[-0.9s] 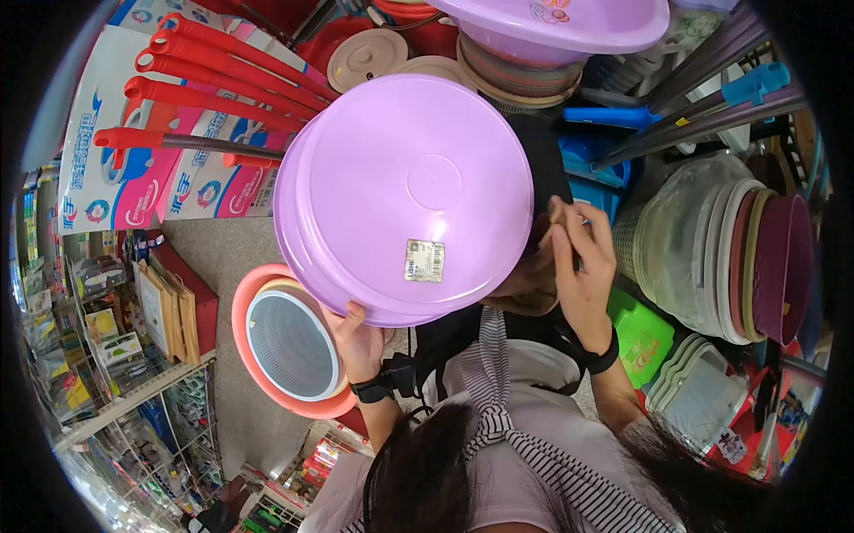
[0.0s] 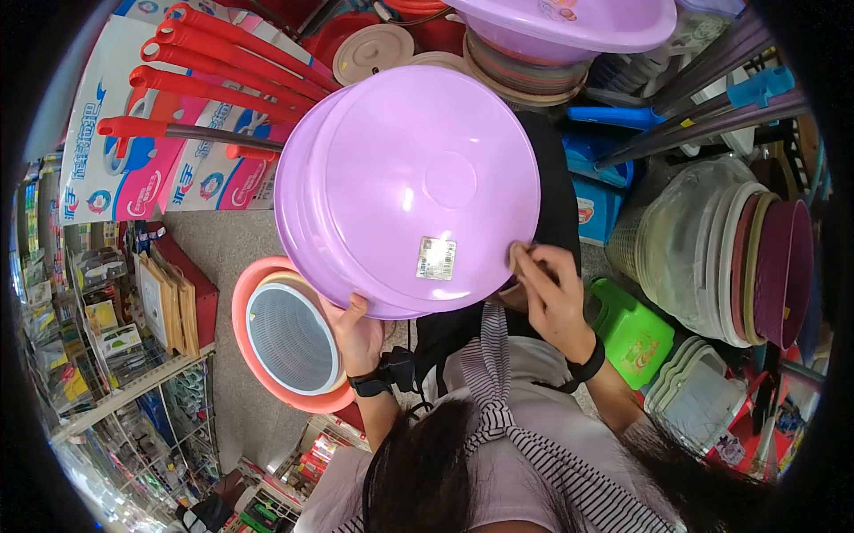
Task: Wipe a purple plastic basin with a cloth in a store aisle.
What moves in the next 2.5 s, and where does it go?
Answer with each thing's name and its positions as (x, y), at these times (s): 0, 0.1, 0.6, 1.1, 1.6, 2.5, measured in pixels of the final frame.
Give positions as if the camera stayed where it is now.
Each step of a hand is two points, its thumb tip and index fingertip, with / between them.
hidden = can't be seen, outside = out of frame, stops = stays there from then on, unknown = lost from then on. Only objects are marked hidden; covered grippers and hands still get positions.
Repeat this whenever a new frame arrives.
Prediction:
brown cloth: (516, 277) (514, 277) (496, 280) (477, 251) (485, 262) (492, 271)
right hand: (529, 280)/(515, 250) (515, 295)/(501, 269) (468, 322)/(434, 292) (416, 289)/(384, 251) (424, 310)/(403, 278) (448, 325)/(424, 289)

